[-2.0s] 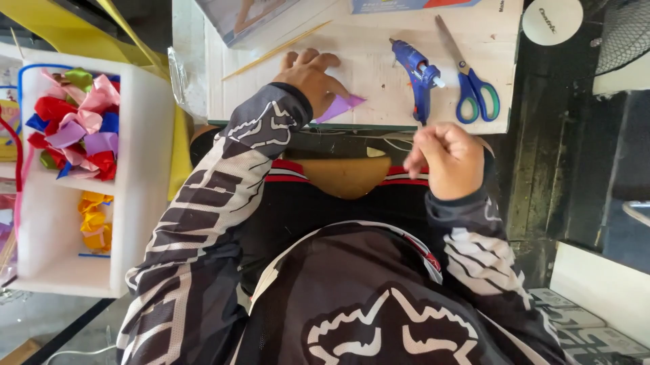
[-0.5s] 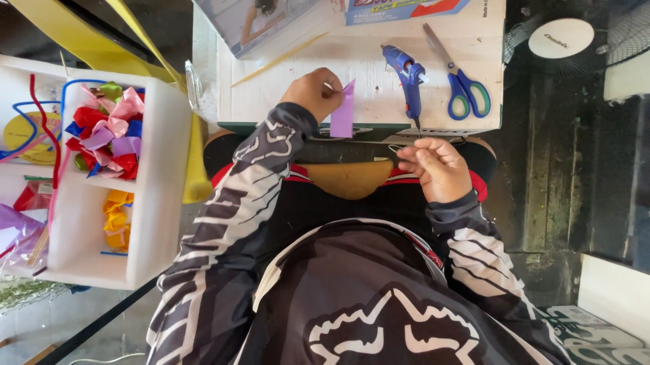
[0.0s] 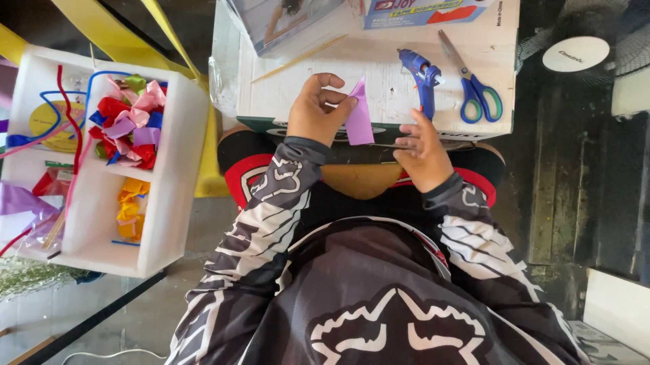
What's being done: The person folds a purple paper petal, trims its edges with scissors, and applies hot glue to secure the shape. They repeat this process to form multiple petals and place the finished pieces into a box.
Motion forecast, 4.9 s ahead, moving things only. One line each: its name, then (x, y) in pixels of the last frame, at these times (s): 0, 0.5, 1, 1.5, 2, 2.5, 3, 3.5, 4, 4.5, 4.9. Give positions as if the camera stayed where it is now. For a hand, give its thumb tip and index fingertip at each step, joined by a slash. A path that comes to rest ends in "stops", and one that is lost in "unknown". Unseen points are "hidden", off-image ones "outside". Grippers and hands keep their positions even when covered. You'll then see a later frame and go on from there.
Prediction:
purple ribbon petal: (359, 116) (368, 117) (371, 114) (368, 113) (370, 111) (371, 111) (371, 112) (382, 115) (371, 111) (379, 114) (385, 114)
left hand: (352, 102)/(343, 86) (355, 103)/(342, 87) (367, 123)/(352, 97) (367, 124)/(352, 99) (369, 123)/(354, 97) (384, 130)/(363, 99) (382, 129)/(361, 100) (391, 137)/(374, 100) (377, 128)/(362, 94) (382, 133)/(368, 96) (384, 134)/(375, 94)
right hand: (399, 151)/(415, 112) (372, 151)/(374, 139) (380, 133)/(384, 131) (380, 129)/(385, 128) (384, 128)/(387, 135) (388, 129)/(390, 139) (388, 131)/(389, 142) (392, 135)/(394, 139) (388, 141)/(387, 129) (391, 134)/(394, 137) (391, 127)/(396, 133)

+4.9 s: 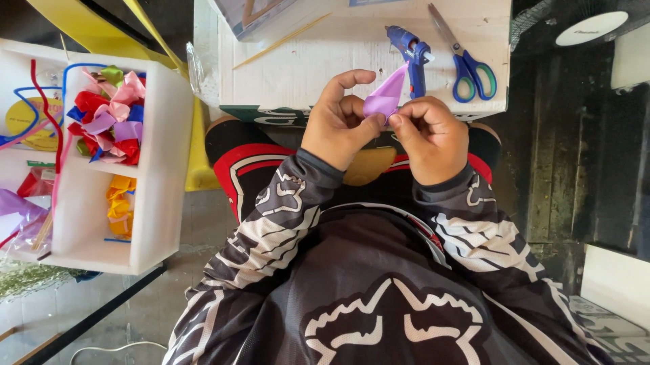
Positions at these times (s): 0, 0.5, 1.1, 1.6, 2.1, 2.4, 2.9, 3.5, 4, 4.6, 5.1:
purple ribbon petal: (385, 97) (397, 100) (390, 104) (390, 123) (385, 133) (389, 132) (391, 129) (400, 124) (407, 132) (405, 133) (409, 138)
left hand: (384, 119)/(374, 76) (389, 120)/(386, 81) (387, 124)/(383, 94) (391, 116)/(394, 129) (390, 113)/(395, 123) (394, 113)/(397, 120) (395, 111)/(401, 113) (397, 114)/(406, 107) (398, 116)/(401, 115) (393, 115)/(399, 113) (405, 128)/(405, 122)
right hand: (391, 111)/(398, 117) (400, 115)/(404, 116) (435, 88)/(432, 57) (407, 95)/(407, 102) (401, 120)/(401, 125) (406, 122)/(403, 127) (408, 145)/(400, 127) (404, 126)/(406, 124) (425, 153)/(433, 93) (449, 119)/(451, 90) (413, 132)/(419, 139)

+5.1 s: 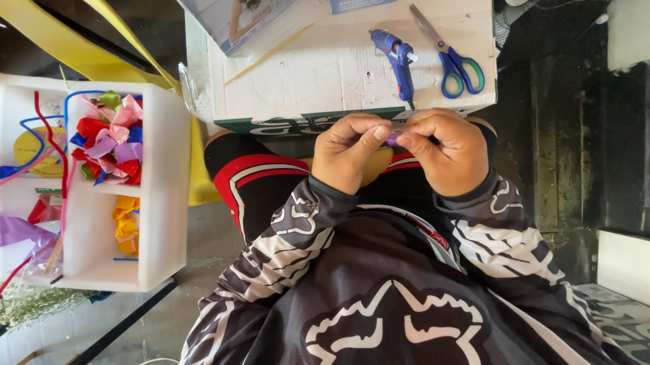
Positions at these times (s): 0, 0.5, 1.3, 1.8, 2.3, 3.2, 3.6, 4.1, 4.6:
purple ribbon petal: (394, 138) (395, 144) (392, 147) (395, 152) (374, 137) (352, 143) (346, 136) (360, 138) (360, 137)
blue-handled scissors: (443, 48) (443, 48) (443, 48) (443, 48) (443, 48) (441, 46) (465, 57) (396, 162) (389, 153)
left hand: (388, 129)/(388, 122) (377, 128)/(388, 116) (362, 124)/(398, 133) (386, 134)/(385, 141) (389, 133)/(387, 136) (364, 145)/(362, 143) (359, 134)/(349, 143) (374, 136)/(366, 137) (373, 134)/(366, 135)
right hand: (397, 132)/(404, 138) (407, 141)/(420, 156) (401, 147)/(413, 166) (411, 168)/(409, 152) (413, 131)/(417, 149) (457, 85)/(461, 61) (465, 90)/(463, 88) (386, 230)/(377, 158) (376, 204)/(380, 162)

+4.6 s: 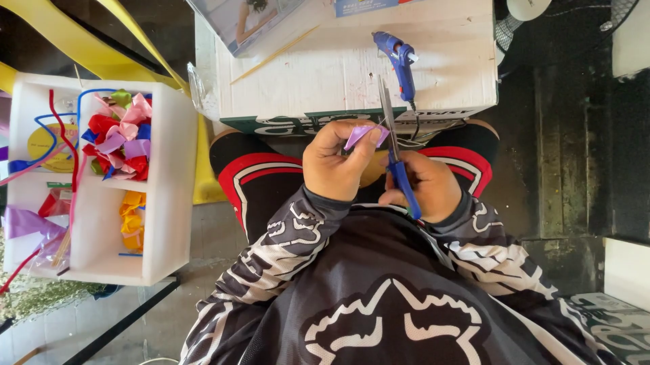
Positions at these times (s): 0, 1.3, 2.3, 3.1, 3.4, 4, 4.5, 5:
purple ribbon petal: (365, 136) (367, 141) (371, 140) (391, 158) (406, 162) (394, 162) (385, 151) (373, 150)
blue-handled scissors: (393, 152) (421, 153) (399, 157) (488, 137) (490, 151) (472, 154) (494, 90) (455, 61)
left hand: (378, 133)/(371, 133) (387, 140)/(380, 138) (383, 137)/(374, 137) (404, 173)/(397, 153) (394, 164)/(391, 156) (404, 167)/(400, 158) (391, 155)/(387, 146) (374, 152)/(373, 147)
right hand: (380, 203)/(384, 162) (416, 215)/(403, 154) (388, 208)/(389, 167) (412, 163)/(435, 134) (412, 166)/(440, 133) (404, 168)/(427, 143) (419, 140)/(461, 80) (467, 88)/(469, 67)

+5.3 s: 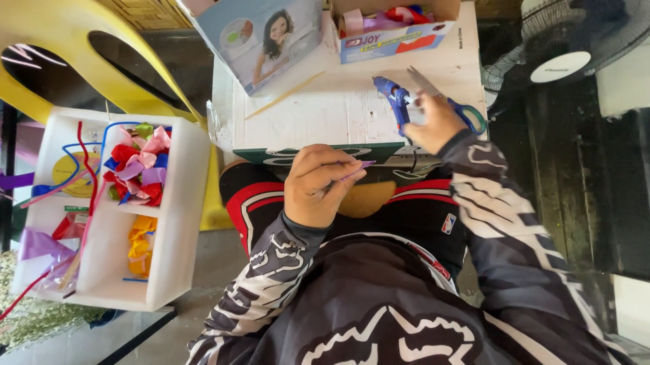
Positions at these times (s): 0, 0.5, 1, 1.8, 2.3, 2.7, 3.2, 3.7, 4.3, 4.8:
purple ribbon petal: (359, 167) (350, 158) (355, 160) (353, 165) (353, 167) (355, 165) (339, 157) (345, 162) (368, 171) (370, 174)
blue hot glue gun: (395, 97) (420, 144) (422, 166) (428, 166) (430, 165) (430, 167) (415, 104) (398, 100) (389, 103) (389, 103)
left hand: (362, 169)/(359, 161) (349, 156)/(344, 155) (359, 158)/(352, 161) (358, 160)/(354, 162) (360, 162)/(355, 161) (358, 161)/(354, 159) (345, 156)/(339, 150) (350, 161)/(342, 159) (365, 172)/(361, 168) (367, 172)/(363, 169)
right hand: (409, 129)/(414, 100) (423, 147)/(411, 138) (428, 170)/(419, 158) (424, 169)/(426, 160) (428, 170)/(435, 163) (425, 179)/(434, 168) (406, 114)/(414, 114) (404, 123)/(430, 88) (377, 186)/(375, 161) (427, 182)/(380, 130)

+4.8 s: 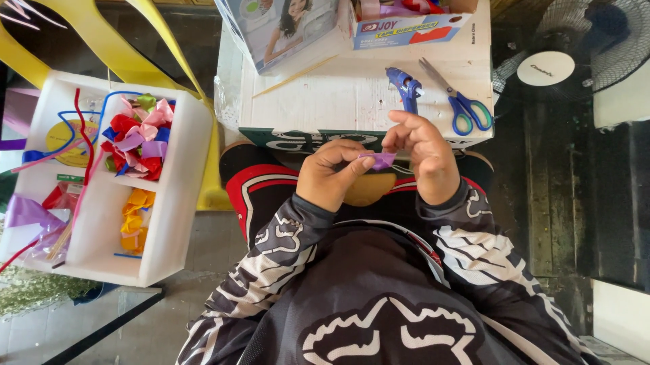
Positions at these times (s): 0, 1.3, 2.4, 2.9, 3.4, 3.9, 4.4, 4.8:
purple ribbon petal: (379, 160) (381, 162) (388, 160) (400, 169) (386, 171) (358, 166) (357, 163) (365, 165)
blue-handled scissors: (452, 93) (452, 93) (452, 93) (452, 93) (452, 93) (452, 93) (450, 102) (461, 136)
left hand: (375, 159)/(371, 156) (380, 160)/(378, 157) (336, 153)/(335, 150) (321, 156)/(331, 173) (400, 187)/(397, 166) (380, 171)/(373, 165) (380, 165)/(375, 164) (382, 171)/(382, 173)
right hand: (440, 170)/(391, 116) (428, 141)/(421, 156) (402, 160)/(398, 159) (415, 172)/(412, 170) (401, 175)/(398, 173) (493, 101)/(478, 127) (449, 128)/(462, 117) (448, 208)/(446, 138)

